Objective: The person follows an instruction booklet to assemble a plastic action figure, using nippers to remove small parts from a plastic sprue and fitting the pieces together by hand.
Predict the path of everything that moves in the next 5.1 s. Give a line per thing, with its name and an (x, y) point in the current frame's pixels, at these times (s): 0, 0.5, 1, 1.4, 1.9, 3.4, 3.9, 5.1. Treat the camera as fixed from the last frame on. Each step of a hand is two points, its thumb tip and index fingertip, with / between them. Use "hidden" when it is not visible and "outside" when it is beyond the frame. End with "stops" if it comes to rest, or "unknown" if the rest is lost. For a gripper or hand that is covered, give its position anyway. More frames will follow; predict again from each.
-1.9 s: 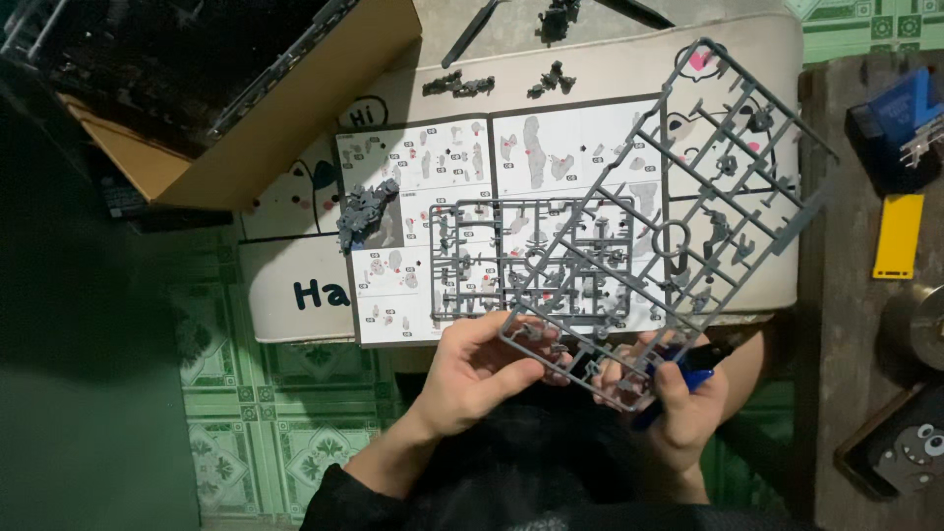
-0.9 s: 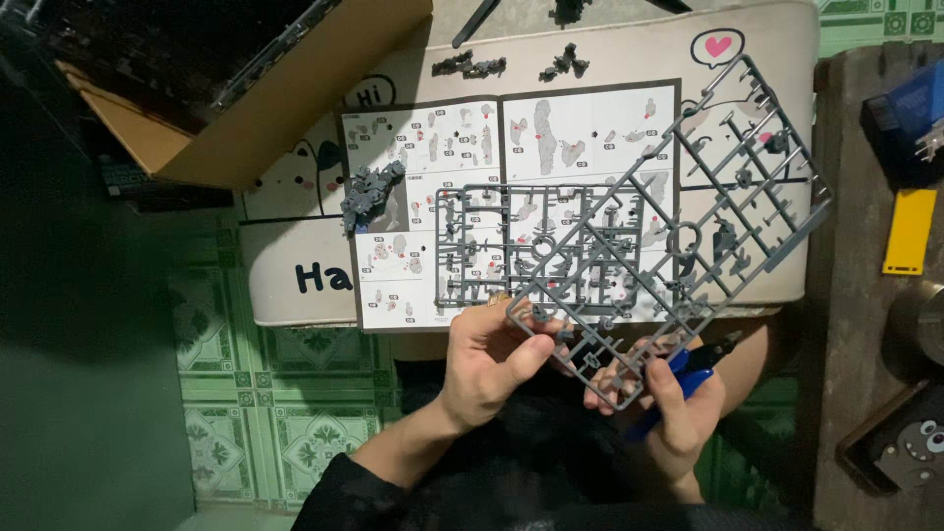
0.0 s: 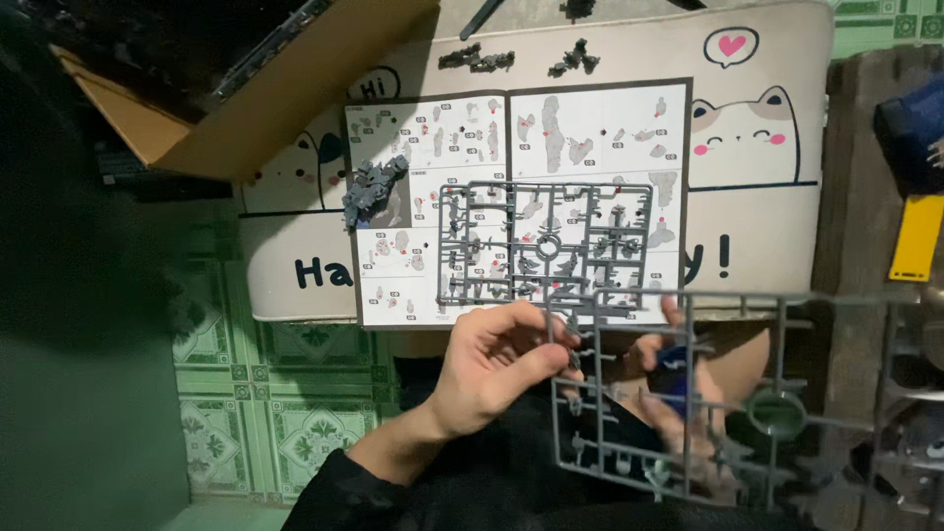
large gray plastic sprue: (770, 410) (774, 444) (757, 438) (749, 441) (734, 462) (719, 470) (687, 351) (712, 295)
blue-handled nippers: (674, 372) (637, 415) (630, 410) (625, 411) (620, 404) (613, 403) (752, 334) (828, 267)
left hand: (564, 357)/(566, 343) (584, 374)/(586, 368) (584, 373)/(585, 369) (584, 372)/(587, 367) (583, 369)/(586, 369) (584, 376)/(590, 371) (561, 294)/(564, 290) (576, 233)/(588, 237)
right hand: (648, 410)/(667, 311) (621, 348)/(583, 394) (630, 423)/(607, 371) (618, 417)/(603, 374) (612, 354)/(591, 372) (597, 362)/(595, 395) (827, 354)/(743, 307) (902, 275)/(807, 227)

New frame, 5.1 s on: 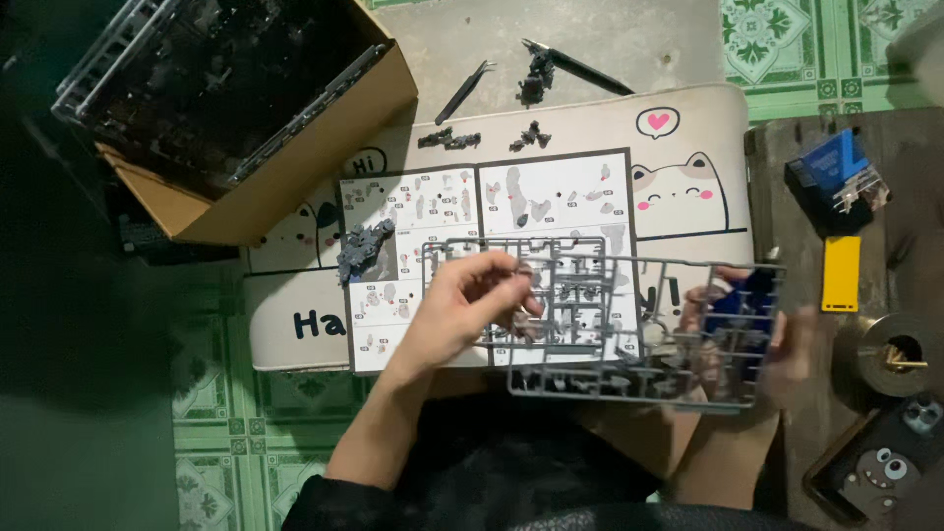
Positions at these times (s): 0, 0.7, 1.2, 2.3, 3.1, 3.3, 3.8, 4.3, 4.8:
large gray plastic sprue: (637, 333) (705, 374) (699, 355) (699, 349) (695, 348) (691, 346) (691, 353) (668, 302) (597, 222)
blue-handled nippers: (740, 307) (611, 380) (595, 396) (589, 397) (592, 403) (590, 403) (588, 405) (607, 415) (662, 316)
left hand: (525, 286)/(537, 288) (533, 375)/(540, 351) (542, 385)/(545, 365) (548, 383)/(550, 367) (546, 388)/(549, 370) (547, 388)/(550, 368) (544, 379)/(549, 366) (511, 327)/(516, 318) (500, 212)/(510, 201)
right hand: (794, 311)/(722, 273) (606, 393)/(592, 357) (598, 389)/(585, 376) (565, 397)/(560, 372) (586, 381)/(567, 357) (567, 401)/(571, 360) (577, 391)/(577, 366) (582, 406)/(586, 381) (647, 334)/(683, 294)

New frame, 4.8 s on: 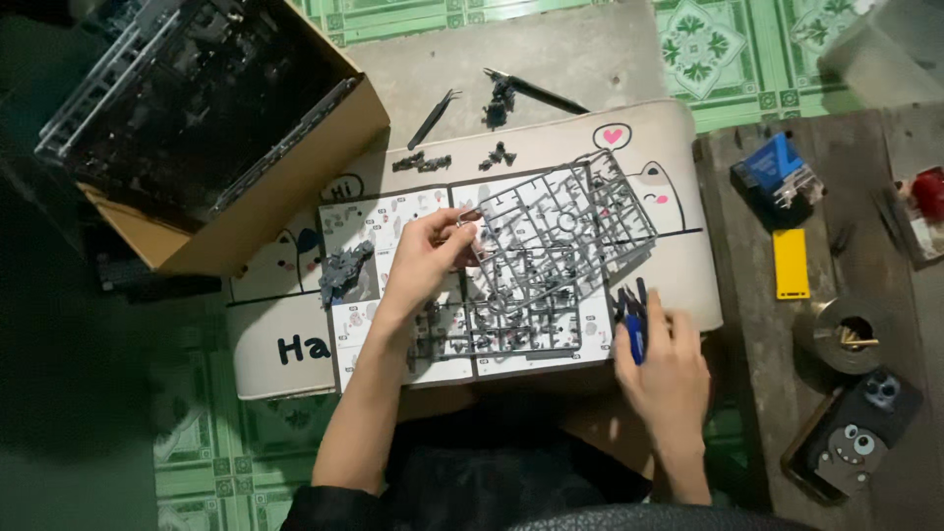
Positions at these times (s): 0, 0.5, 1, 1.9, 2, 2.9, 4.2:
large gray plastic sprue: (563, 230) (536, 231) (526, 232) (526, 239) (526, 240) (520, 236) (500, 255)
phone in a dark cartoon monster case: (853, 437) (868, 420) (882, 420) outside outside outside (932, 493)
left hand: (474, 226)/(482, 216) (447, 240)/(454, 222) (438, 246)/(445, 231) (442, 245)/(446, 228) (442, 245)/(444, 226) (424, 248)/(429, 234) (449, 286)/(430, 248)
right hand: (620, 333)/(650, 293) (823, 405)/(889, 405) (848, 414)/(912, 441) outside outside (924, 470)/outside outside

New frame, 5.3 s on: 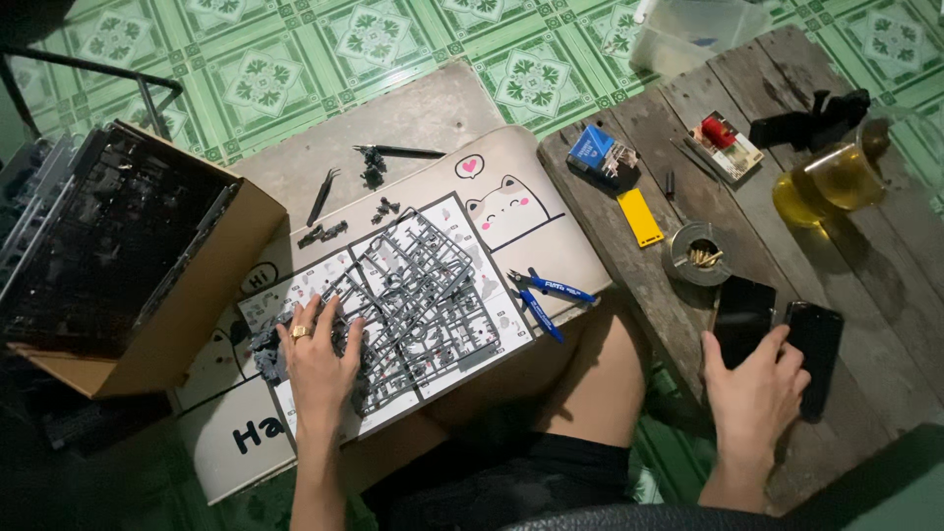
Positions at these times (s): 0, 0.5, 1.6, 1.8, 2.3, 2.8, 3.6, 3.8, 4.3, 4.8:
right hand: (710, 336)/(787, 329) (706, 328)/(792, 314) (791, 384)/(821, 381) (792, 385)/(809, 384) (781, 375)/(823, 359) (781, 376)/(821, 366) (727, 393)/(730, 383) (723, 376)/(740, 361) (727, 394)/(724, 387) (742, 402)/(732, 388)

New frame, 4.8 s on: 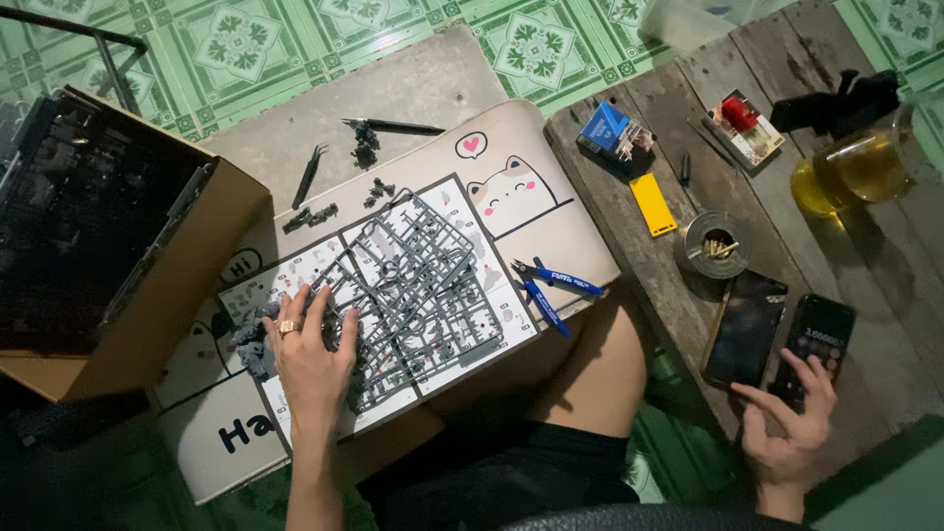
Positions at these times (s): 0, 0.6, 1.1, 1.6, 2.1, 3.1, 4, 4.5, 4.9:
right hand: (753, 400)/(742, 385) (841, 395)/(848, 379) (828, 418)/(819, 401) (831, 409)/(847, 377) (838, 381)/(837, 358) (825, 368)/(847, 347) (841, 374)/(839, 356) (839, 383)/(843, 364) (763, 381)/(754, 361)

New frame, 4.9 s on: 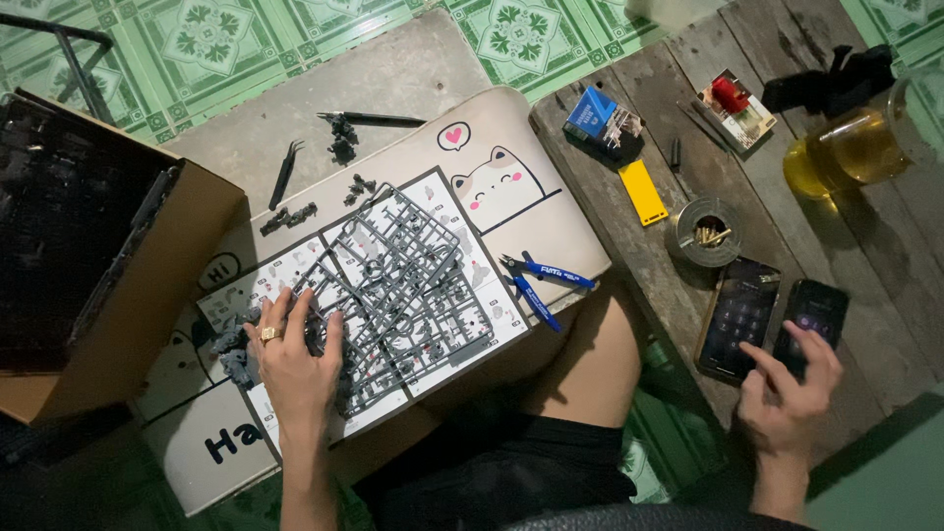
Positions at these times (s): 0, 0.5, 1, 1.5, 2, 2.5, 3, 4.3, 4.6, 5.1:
right hand: (757, 368)/(747, 349) (745, 362)/(742, 343) (738, 344)/(740, 317) (766, 351)/(774, 315) (770, 341)/(770, 320) (750, 320)/(761, 286) (750, 321)/(761, 290) (834, 358)/(832, 334) (837, 362)/(832, 340) (837, 371)/(834, 348)

